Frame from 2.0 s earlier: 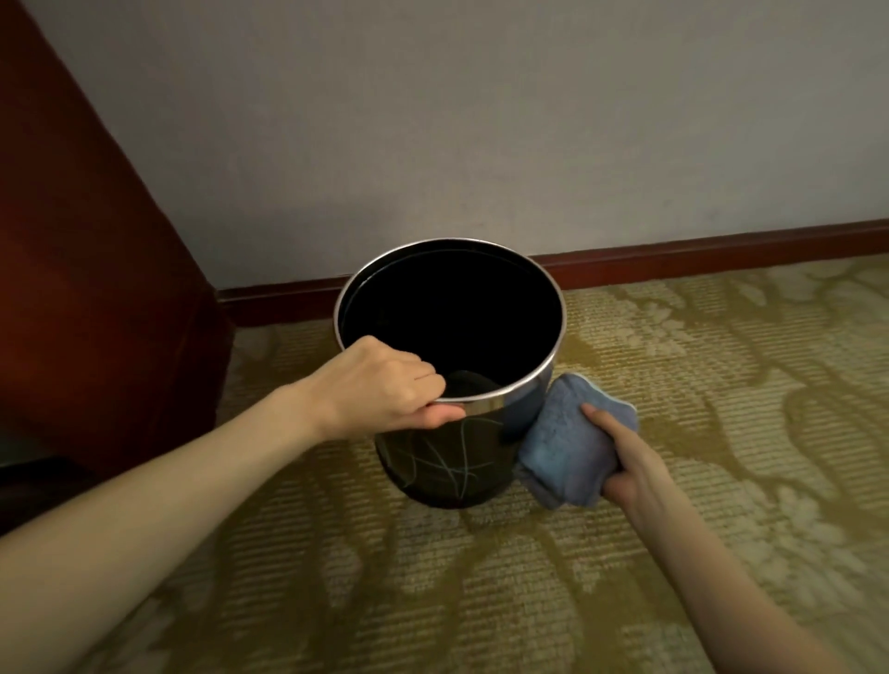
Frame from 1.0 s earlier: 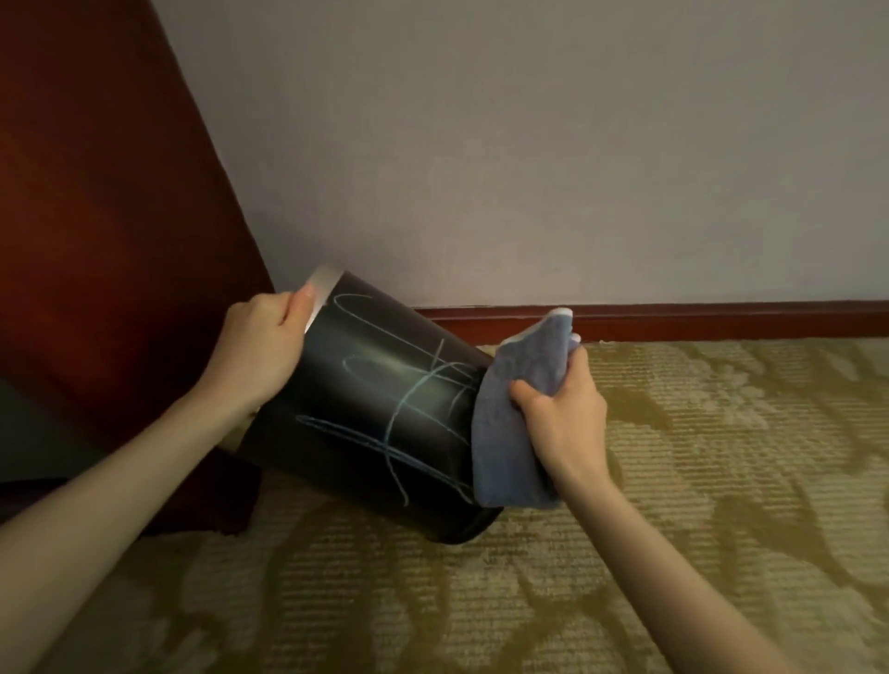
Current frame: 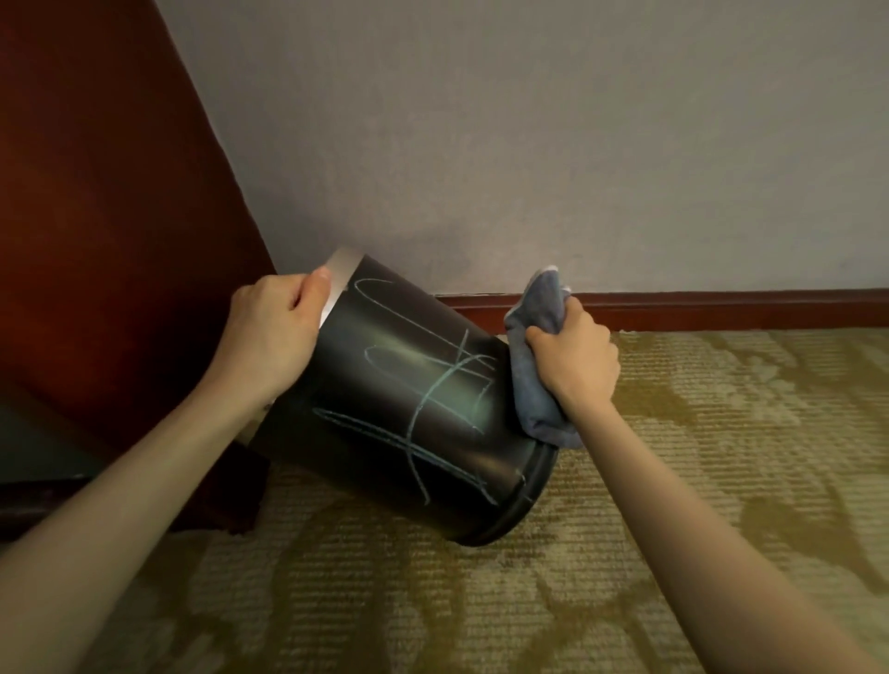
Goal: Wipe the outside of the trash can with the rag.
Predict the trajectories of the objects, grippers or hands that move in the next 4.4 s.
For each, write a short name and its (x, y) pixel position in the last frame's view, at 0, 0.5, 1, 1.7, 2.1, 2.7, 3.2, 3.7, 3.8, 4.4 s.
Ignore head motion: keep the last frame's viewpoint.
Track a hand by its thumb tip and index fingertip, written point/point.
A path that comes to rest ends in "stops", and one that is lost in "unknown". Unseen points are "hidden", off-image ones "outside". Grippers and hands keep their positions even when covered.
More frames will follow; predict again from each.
black trash can with silver rim: (403, 396) (401, 387) (423, 373) (422, 367) (418, 361) (425, 367) (449, 365) (449, 362) (448, 361) (435, 360)
folded blue rag: (539, 359) (522, 434) (553, 378) (535, 345) (500, 384) (517, 347) (538, 325) (518, 334) (507, 349) (496, 347)
left hand: (321, 261)/(301, 321) (343, 233)/(324, 295) (351, 244)/(336, 305) (356, 227)/(343, 286) (357, 218)/(348, 274) (381, 228)/(362, 288) (410, 224)/(391, 282) (406, 213)/(390, 264) (407, 209)/(393, 261) (396, 218)/(379, 269)
right hand: (534, 326)/(552, 317) (522, 431)/(541, 426) (556, 349)/(576, 329) (538, 309)/(556, 293) (501, 374)/(521, 369) (523, 308)/(547, 286) (535, 284)/(557, 285) (529, 309)/(552, 294) (515, 329)/(533, 322) (503, 318)/(527, 297)

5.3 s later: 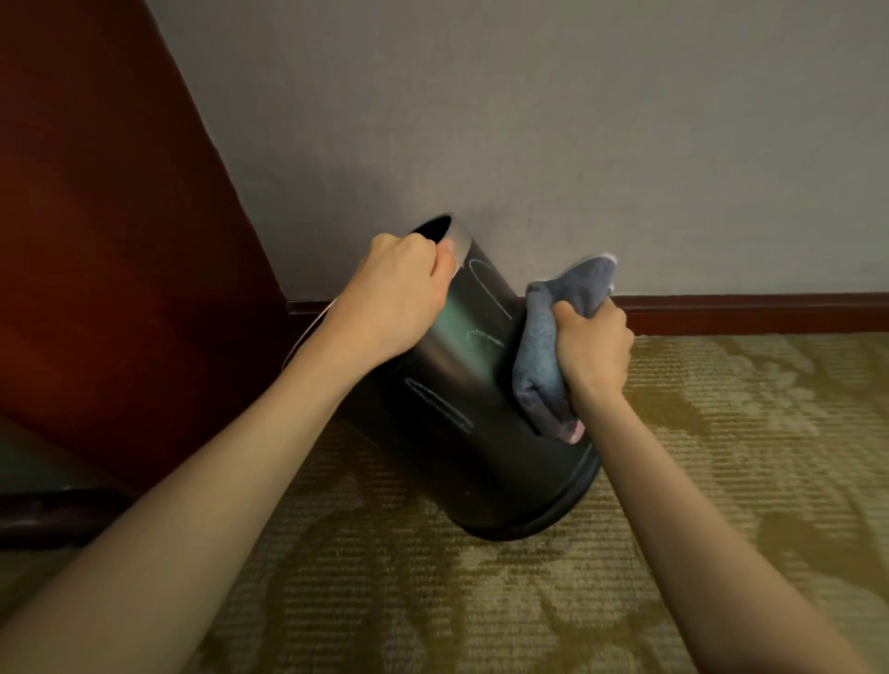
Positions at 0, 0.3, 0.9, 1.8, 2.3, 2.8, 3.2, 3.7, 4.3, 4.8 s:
black trash can with silver rim: (463, 382) (461, 376) (442, 376) (448, 394) (434, 363) (449, 376) (445, 392) (453, 386) (488, 365) (458, 372)
folded blue rag: (553, 347) (529, 358) (503, 360) (525, 325) (453, 351) (496, 329) (518, 298) (526, 291) (493, 322) (518, 295)
left hand: (438, 229)/(422, 282) (429, 222)/(416, 269) (413, 224)/(385, 281) (403, 248)/(376, 304) (400, 214)/(380, 261) (420, 233)/(409, 282) (433, 254)/(412, 320) (465, 241)/(451, 292) (487, 209)/(476, 250) (429, 229)/(404, 269)
right hand: (566, 300)/(579, 306) (544, 332)/(565, 319) (509, 330)/(524, 317) (526, 279)/(542, 282) (458, 341)/(489, 320) (516, 294)/(546, 277) (505, 250)/(520, 260) (529, 245)/(530, 242) (511, 304)/(550, 283) (520, 255)/(523, 260)

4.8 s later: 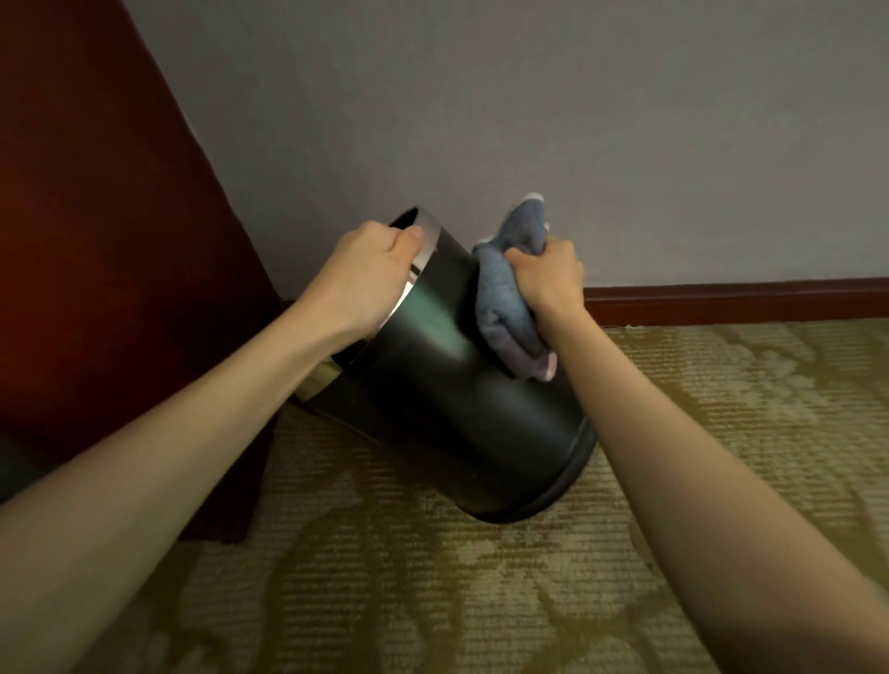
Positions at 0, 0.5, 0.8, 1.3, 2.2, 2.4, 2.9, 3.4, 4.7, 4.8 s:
black trash can with silver rim: (447, 368) (427, 380) (437, 383) (526, 422) (587, 450) (577, 445) (544, 452) (499, 501) (414, 382) (411, 387)
folded blue rag: (510, 289) (567, 358) (577, 398) (669, 499) (672, 548) (657, 557) (662, 545) (637, 507) (460, 432) (463, 426)
left hand: (414, 224)/(388, 265) (373, 227)/(352, 277) (401, 226)/(381, 279) (657, 326)/(634, 385) (538, 473)/(505, 445) (491, 440)/(467, 423) (530, 466)/(488, 464) (481, 374)/(443, 405) (347, 237)/(325, 286) (340, 244)/(321, 291)
right hand: (511, 248)/(514, 253) (569, 322)/(577, 328) (596, 359)/(605, 353) (688, 461)/(694, 451) (691, 506)/(690, 502) (676, 515)/(675, 505) (678, 500)/(677, 497) (648, 465)/(648, 471) (440, 441)/(472, 403) (455, 423)/(484, 392)

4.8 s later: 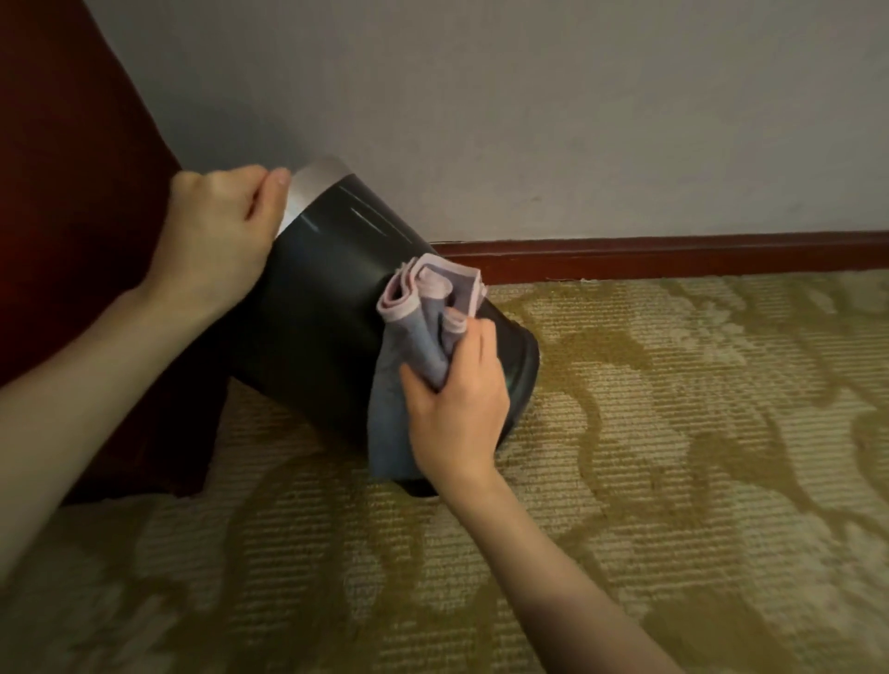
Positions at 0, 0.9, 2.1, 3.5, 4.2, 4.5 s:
black trash can with silver rim: (364, 320) (352, 339) (361, 346) (407, 343) (404, 351) (395, 352)
folded blue rag: (417, 354) (473, 287) (445, 290) (417, 285) (464, 239) (528, 325)
left hand: (282, 161)/(265, 218) (232, 188)/(238, 239) (265, 197)/(262, 259) (365, 182)/(353, 231) (349, 226)/(337, 281) (319, 215)/(311, 273)
right hand: (408, 349)/(438, 322) (464, 246)/(481, 250) (456, 239)/(467, 243) (427, 252)/(448, 241) (448, 197)/(457, 203) (511, 305)/(513, 312)

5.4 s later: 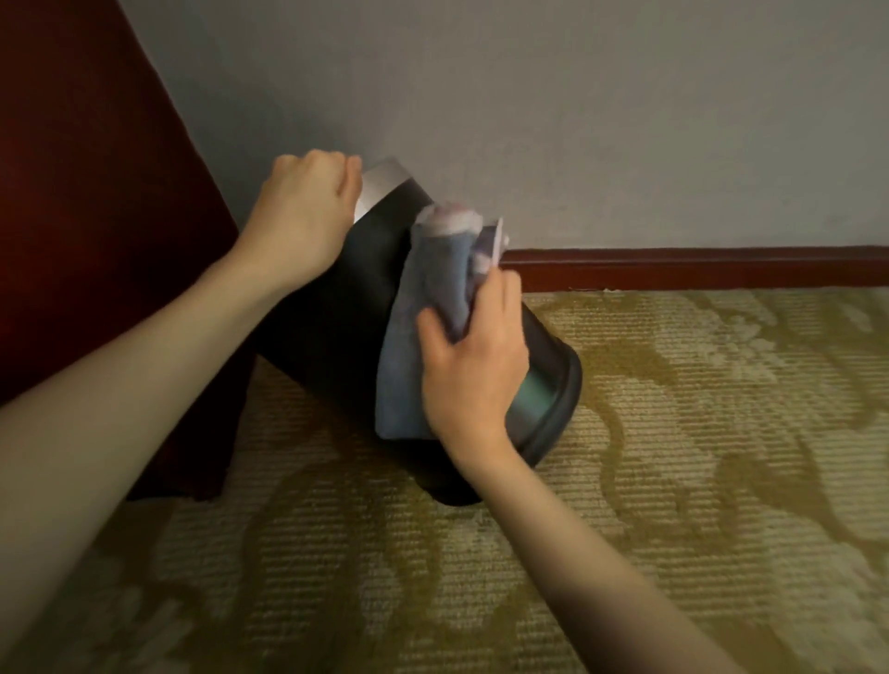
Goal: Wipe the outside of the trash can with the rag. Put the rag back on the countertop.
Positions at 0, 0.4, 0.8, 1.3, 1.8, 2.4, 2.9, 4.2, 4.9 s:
black trash can with silver rim: (410, 331) (393, 326) (385, 329) (421, 359) (447, 358) (468, 382) (438, 278) (413, 309) (413, 309)
folded blue rag: (431, 313) (435, 358) (499, 346) (548, 332) (513, 273) (602, 414) (550, 347) (614, 269) outside
left hand: (348, 146)/(336, 200) (313, 152)/(316, 202) (303, 160)/(299, 219) (325, 207)/(308, 259) (427, 172)/(399, 214) (584, 307)/(520, 288) (562, 291)/(521, 265) (560, 338)/(510, 273) outside
right hand: (425, 302)/(457, 271) (426, 359)/(456, 320) (504, 316)/(526, 301) (539, 290)/(545, 301) (530, 224)/(540, 223) (629, 386)/(627, 383) (580, 327)/(594, 320) (636, 228)/(666, 203) outside

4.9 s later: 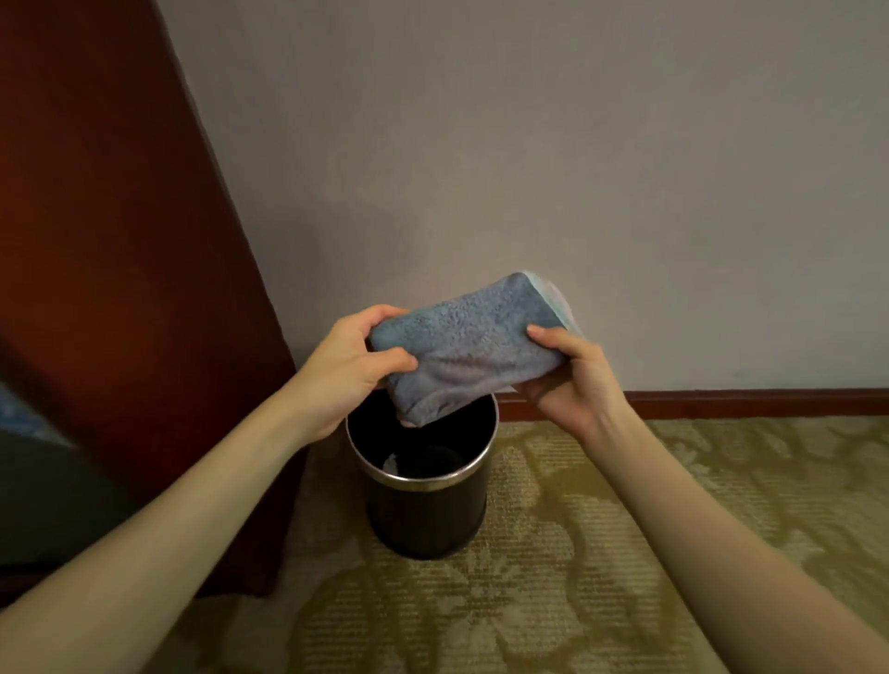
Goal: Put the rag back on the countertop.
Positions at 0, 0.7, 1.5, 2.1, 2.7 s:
folded blue rag: (469, 347) outside hidden hidden hidden
left hand: (419, 365)/(428, 327) outside unknown
right hand: (524, 337)/(512, 319) outside unknown

